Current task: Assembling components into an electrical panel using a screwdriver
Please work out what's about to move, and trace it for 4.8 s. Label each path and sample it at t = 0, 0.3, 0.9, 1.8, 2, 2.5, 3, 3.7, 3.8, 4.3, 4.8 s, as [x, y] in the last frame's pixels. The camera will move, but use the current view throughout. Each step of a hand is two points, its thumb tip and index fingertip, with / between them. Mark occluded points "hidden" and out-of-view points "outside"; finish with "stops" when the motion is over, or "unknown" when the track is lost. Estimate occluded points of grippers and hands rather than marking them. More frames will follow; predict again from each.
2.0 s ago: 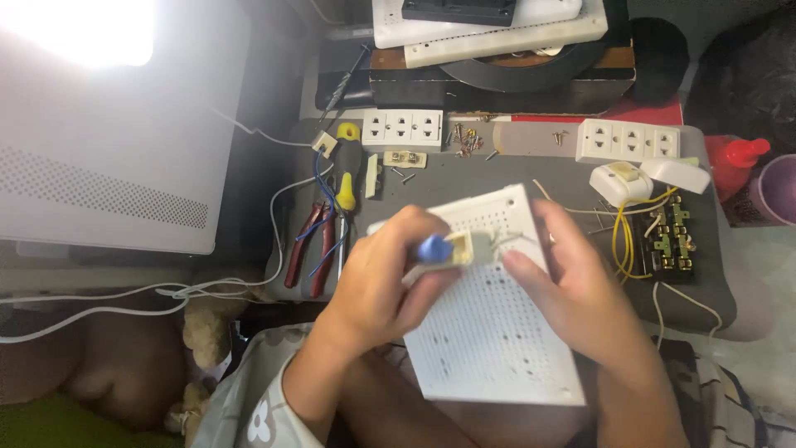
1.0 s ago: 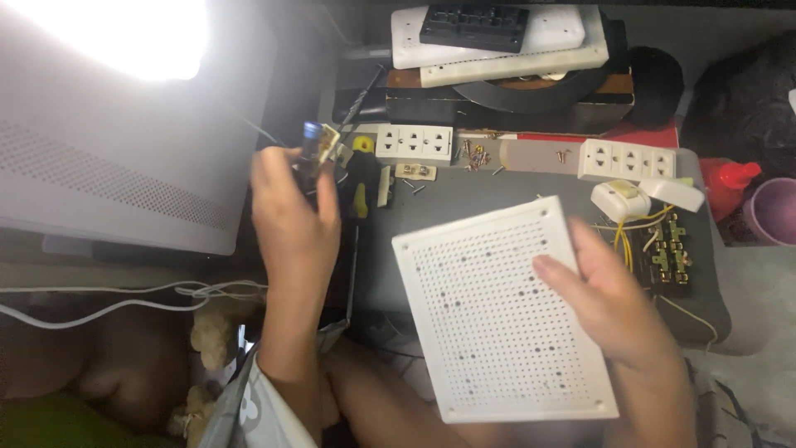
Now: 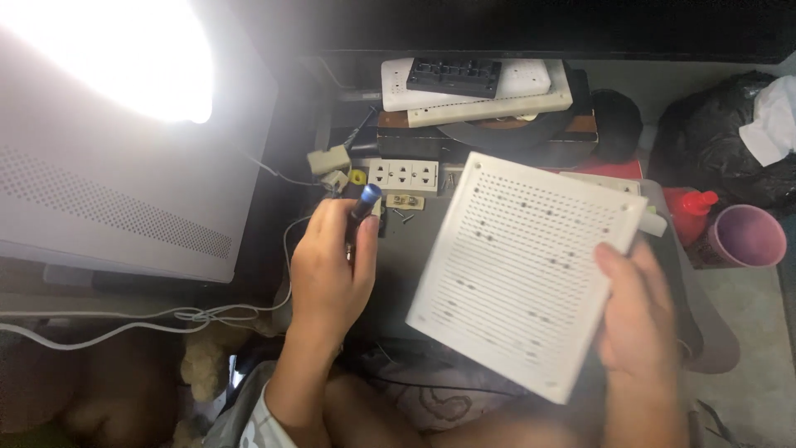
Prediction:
blue-capped screwdriver: [362, 209] [335, 183] [407, 229] [401, 251] [388, 249] [402, 254] [481, 108] [429, 189] [361, 232] [337, 245] [335, 242]
large white perforated panel: [525, 274] [616, 271] [582, 283] [498, 357] [465, 367] [439, 352] [409, 355] stops
black socket cover: [454, 76] [454, 76] [454, 76] [454, 76] [454, 76] [454, 76] [468, 72] [443, 142] [384, 178] [356, 190] [357, 185]
left hand: [370, 221]/[364, 213] [335, 206]/[334, 188] [431, 250]/[434, 232] [420, 288]/[422, 244] [410, 271]/[414, 253] [417, 272]/[422, 263] [471, 117]/[483, 73] [420, 182]/[422, 143] [369, 205]/[367, 190] [352, 211]/[333, 200] [351, 207]/[333, 195]
right hand: [606, 259]/[598, 213] [716, 259]/[709, 218] [680, 250]/[666, 209] [549, 346]/[521, 318] [499, 341]/[474, 321] [492, 351]/[470, 340] [480, 349]/[472, 318] [511, 305]/[504, 280] [512, 232]/[509, 205] [412, 132]/[413, 71] [410, 97]/[408, 76]

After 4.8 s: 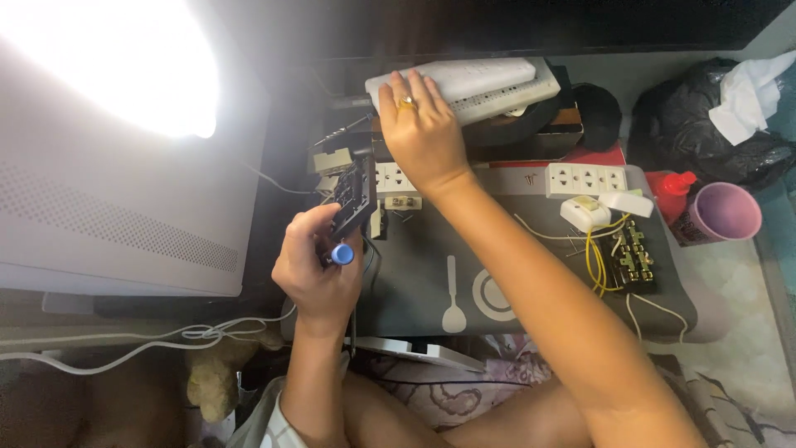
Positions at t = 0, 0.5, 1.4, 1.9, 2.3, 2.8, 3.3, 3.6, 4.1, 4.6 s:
blue-capped screwdriver: [337, 255] [363, 252] [469, 129] [403, 240] [341, 241] [353, 242] [404, 259] [414, 267] [423, 271] [393, 273]
black socket cover: [354, 197] [379, 198] [464, 97] [438, 94] stops
narrow white perforated panel: [453, 80] [525, 208] [692, 342] [526, 300] [472, 289] [460, 281] [467, 293] [474, 292] [469, 297] [467, 249]
left hand: [348, 218]/[331, 209] [369, 219]/[368, 208] [440, 143]/[450, 108] [425, 244]/[416, 231] [354, 246]/[354, 235] [357, 257]/[357, 231] [409, 273]/[415, 241] [423, 278]/[422, 255] [429, 283]/[427, 260] [422, 272]/[396, 221]
right hand: [394, 103]/[390, 83] [528, 240]/[518, 233] [763, 341]/[745, 305] [565, 294]/[587, 288] [539, 298]/[498, 270] [512, 306]/[511, 249] [520, 337]/[514, 252] [522, 337]/[521, 257] [505, 335]/[492, 259] [479, 323]/[519, 251]

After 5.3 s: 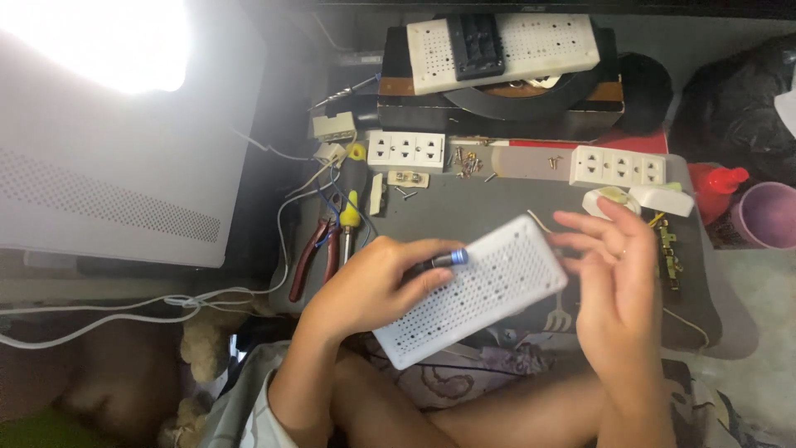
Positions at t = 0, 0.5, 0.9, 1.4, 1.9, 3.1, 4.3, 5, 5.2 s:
blue-capped screwdriver: [438, 261] [470, 257] [475, 259] [448, 228] [437, 217] [353, 210] [427, 249] [316, 206] [322, 206]
narrow white perforated panel: [465, 292] [487, 285] [490, 274] stops
black socket base with brass contacts: [668, 253] [668, 253] [668, 253] [668, 253] [668, 253] [672, 261] [484, 280] [388, 247] [393, 247]
left hand: [443, 278]/[461, 254] [469, 328]/[489, 243] [451, 313]/[487, 244] [454, 247]/[454, 225] [442, 227]/[440, 209] [364, 209]/[369, 186] [466, 309]/[458, 229] [350, 249]/[356, 195] [358, 249]/[358, 195]
right hand: [586, 260]/[599, 200] [546, 274]/[544, 234] [549, 281]/[550, 244] unknown

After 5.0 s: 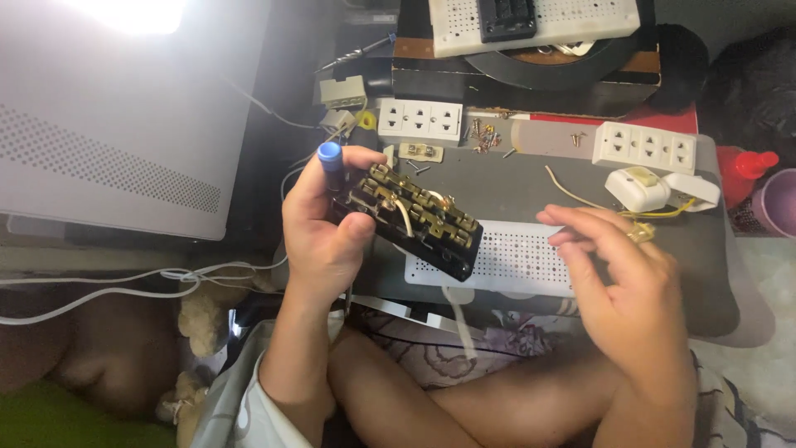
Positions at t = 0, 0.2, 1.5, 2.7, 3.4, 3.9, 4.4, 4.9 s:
blue-capped screwdriver: [332, 169] [338, 170] [323, 173] [266, 171] [266, 176] [265, 175] [262, 177] [255, 174]
narrow white perforated panel: [498, 258] [498, 258] [489, 263] [509, 238] [509, 247] [513, 255] stops
black socket base with brass contacts: [410, 219] [415, 220] [405, 227] [360, 214] stops
left hand: [373, 219]/[376, 160] [379, 220]/[377, 160] [359, 221]/[368, 165] [295, 225]/[315, 155] [301, 239]/[316, 154] [304, 240]/[316, 154] [305, 237]/[314, 153] [299, 238]/[308, 152]
right hand: [566, 250]/[555, 213] [611, 245]/[599, 204] [493, 243]/[478, 220] [533, 252]/[531, 197] [537, 251]/[514, 214] [537, 254]/[509, 218] stops

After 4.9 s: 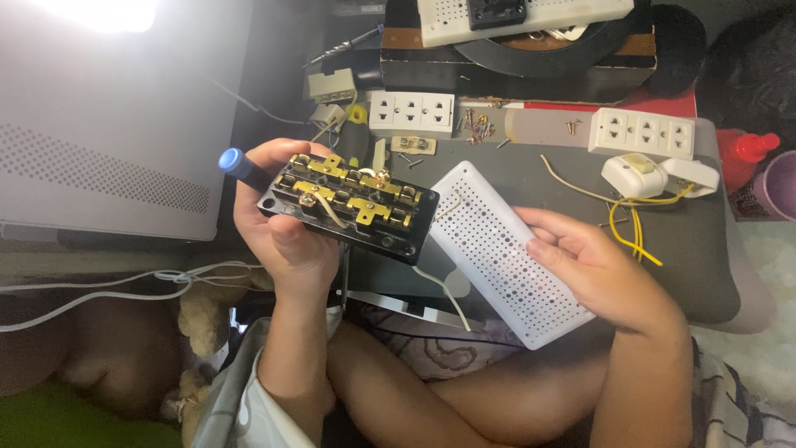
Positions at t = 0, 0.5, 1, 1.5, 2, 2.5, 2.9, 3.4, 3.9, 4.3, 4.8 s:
blue-capped screwdriver: [244, 171] [263, 181] [275, 193] [277, 192] [284, 192] [277, 192] [272, 194] [276, 195] [277, 192] [278, 194] [262, 190]
narrow white perforated panel: [507, 255] [506, 206] [503, 200] [506, 200] [504, 201] [506, 200] [509, 197] [508, 198] [508, 199] [498, 210] [498, 211]
black socket base with brass contacts: [350, 207] [379, 201] [409, 196] [412, 194] [419, 194] [410, 197] [404, 198] [405, 201] [407, 200] [409, 204] [390, 199]
left hand: [286, 233]/[298, 149] [334, 242]/[317, 162] [371, 250]/[331, 173] [378, 248]/[331, 176] [387, 246]/[336, 179] [379, 247]/[331, 180] [368, 249]/[325, 179] [370, 250]/[328, 181] [374, 250]/[331, 180] [374, 256]/[331, 178] [351, 253]/[316, 176]
right hand: [533, 252]/[506, 216] [537, 235]/[534, 182] [529, 228]/[530, 176] [531, 228]/[533, 176] [527, 234]/[533, 179] [527, 237]/[533, 183] [528, 234]/[535, 182] [527, 237]/[536, 182] [532, 233]/[536, 178] [531, 236]/[524, 177] [534, 236]/[525, 179]

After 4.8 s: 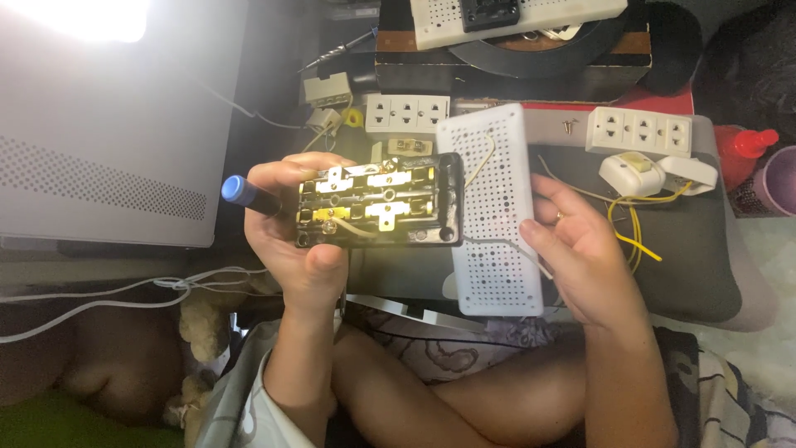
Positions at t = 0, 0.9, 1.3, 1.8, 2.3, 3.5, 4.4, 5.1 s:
blue-capped screwdriver: [249, 195] [233, 195] [232, 195] [222, 195] [222, 193] [228, 196] [384, 206] [444, 219]
narrow white perforated panel: [491, 210] [490, 239] [490, 234] [491, 235] [491, 236] [490, 240] [507, 254] [507, 254]
black socket base with brass contacts: [379, 202] [351, 211] [350, 211] [340, 209] [339, 220] [343, 226] [466, 235] [534, 210]
left hand: [341, 258]/[304, 180] [298, 265]/[288, 178] [294, 263]/[289, 178] [284, 261]/[280, 174] [277, 264]/[285, 176] [286, 264]/[285, 177] [442, 269]/[424, 200] [481, 267]/[477, 178]
right hand: [527, 235]/[517, 179] [512, 242]/[491, 199] [523, 239]/[502, 194] [529, 240]/[509, 194] [532, 237]/[512, 193] [528, 239]/[508, 199] [528, 288]/[509, 203] [522, 246]/[542, 170]

